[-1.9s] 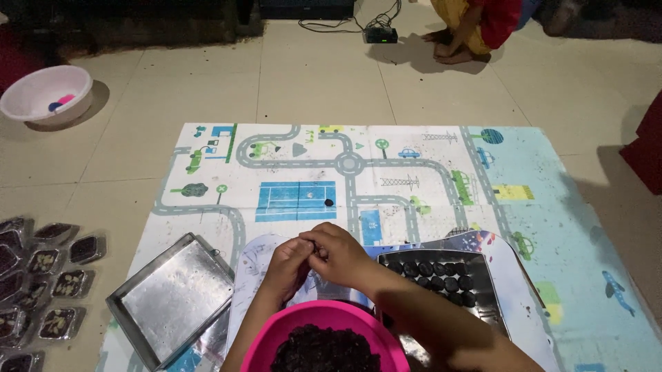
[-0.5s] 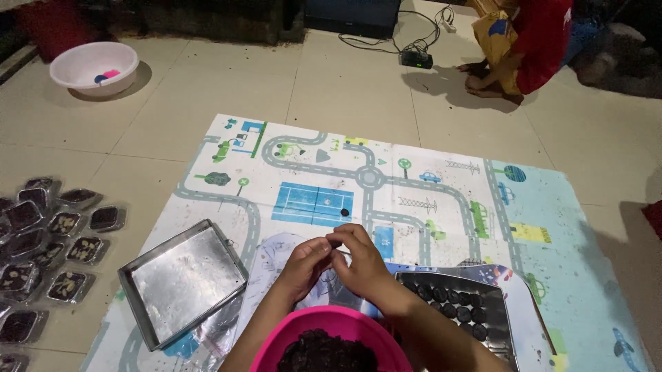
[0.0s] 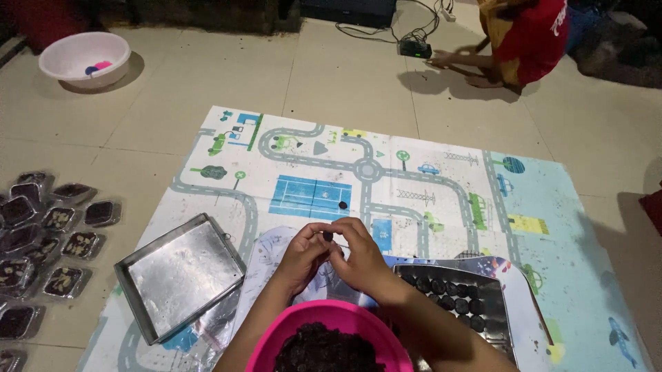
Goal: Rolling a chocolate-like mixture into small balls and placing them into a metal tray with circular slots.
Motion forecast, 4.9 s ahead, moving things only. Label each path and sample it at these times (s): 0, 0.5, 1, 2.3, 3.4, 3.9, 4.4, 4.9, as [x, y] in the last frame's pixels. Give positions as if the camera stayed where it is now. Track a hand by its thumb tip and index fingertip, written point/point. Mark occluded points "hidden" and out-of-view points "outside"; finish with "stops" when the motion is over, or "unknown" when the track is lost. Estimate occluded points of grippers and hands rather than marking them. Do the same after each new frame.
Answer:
left hand: [330, 243]/[332, 228] [331, 244]/[332, 227] [330, 243]/[330, 227] [330, 236]/[330, 230] [331, 239]/[334, 234] [323, 233]/[329, 239] [328, 238]/[327, 248] [323, 233]/[328, 238]

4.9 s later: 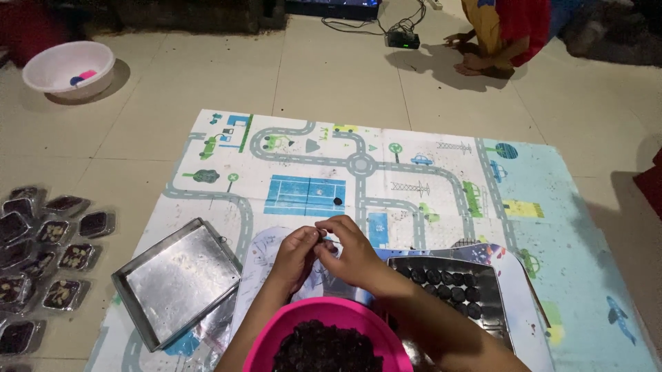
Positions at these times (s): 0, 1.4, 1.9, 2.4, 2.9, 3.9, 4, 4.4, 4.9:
small dark chocolate dough ball: [320, 238] hidden [318, 237] [318, 238] [319, 238] [319, 238] [319, 239] [318, 233] [297, 234]
left hand: [316, 231]/[321, 236] [312, 230]/[320, 231] [314, 229]/[322, 231] [315, 229]/[322, 231] [314, 230]/[322, 231] [314, 232]/[322, 232] [314, 231]/[322, 232] [312, 228]/[322, 225] [290, 235]/[295, 226]
right hand: [320, 247]/[314, 226] outside/[303, 368] [348, 241]/[353, 225] [350, 240]/[353, 228] [351, 239]/[353, 229] [351, 239]/[353, 232] [351, 239]/[353, 233] [353, 236]/[355, 229] [396, 274]/[394, 254]

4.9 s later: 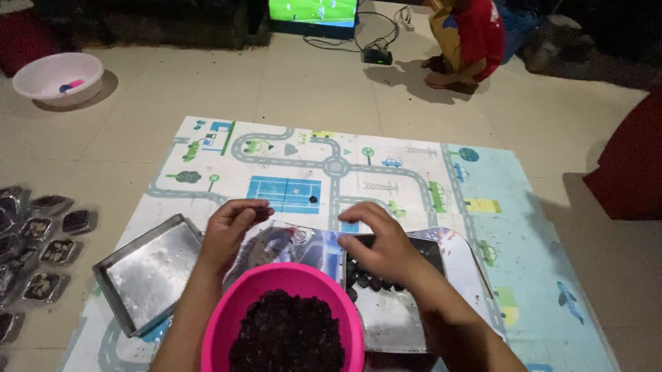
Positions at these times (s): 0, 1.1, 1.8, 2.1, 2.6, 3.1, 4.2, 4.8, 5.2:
small dark chocolate dough ball: [260, 212] [403, 226] [427, 222] [403, 234] hidden hidden hidden hidden hidden
left hand: [252, 212]/[259, 205] [398, 225]/[403, 221] [394, 246]/[399, 224] [382, 241]/[385, 208] [401, 260]/[411, 231] [396, 241]/[403, 232] [396, 230]/[396, 231] [394, 237]/[393, 236] [394, 235]/[394, 236]
right hand: [343, 240]/[342, 223] [405, 238]/[399, 232] [431, 229]/[419, 223] [405, 242]/[408, 249] [405, 246]/[397, 237] [396, 240]/[391, 245] [392, 243]/[397, 254] stops

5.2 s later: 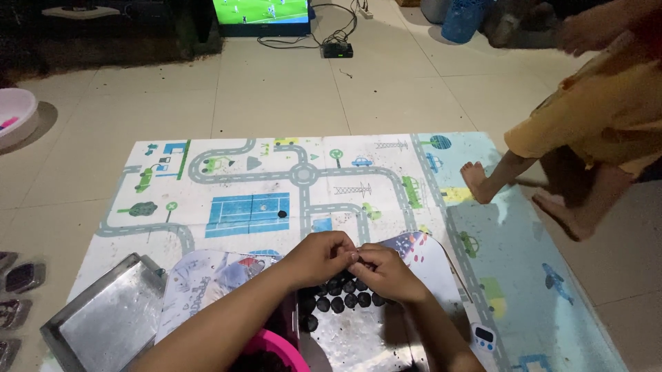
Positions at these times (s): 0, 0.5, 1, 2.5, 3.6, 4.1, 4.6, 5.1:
right hand: [350, 263]/[354, 270] [351, 262]/[354, 272] [354, 254]/[359, 274] [355, 254]/[352, 249] [360, 250]/[352, 248] stops

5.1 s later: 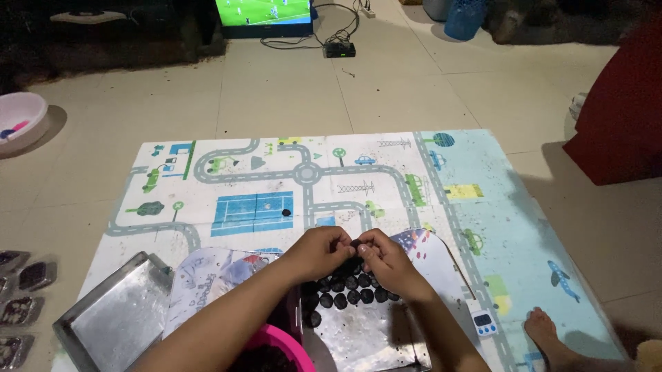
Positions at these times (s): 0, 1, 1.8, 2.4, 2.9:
left hand: [343, 248]/[346, 252] [346, 251]/[344, 254] [346, 259]/[343, 258] [345, 251]/[345, 252] [315, 244]/[316, 232]
right hand: [363, 246]/[358, 244] [363, 249]/[357, 245] [362, 249]/[356, 247] [360, 254]/[354, 246] [373, 242]/[370, 232]

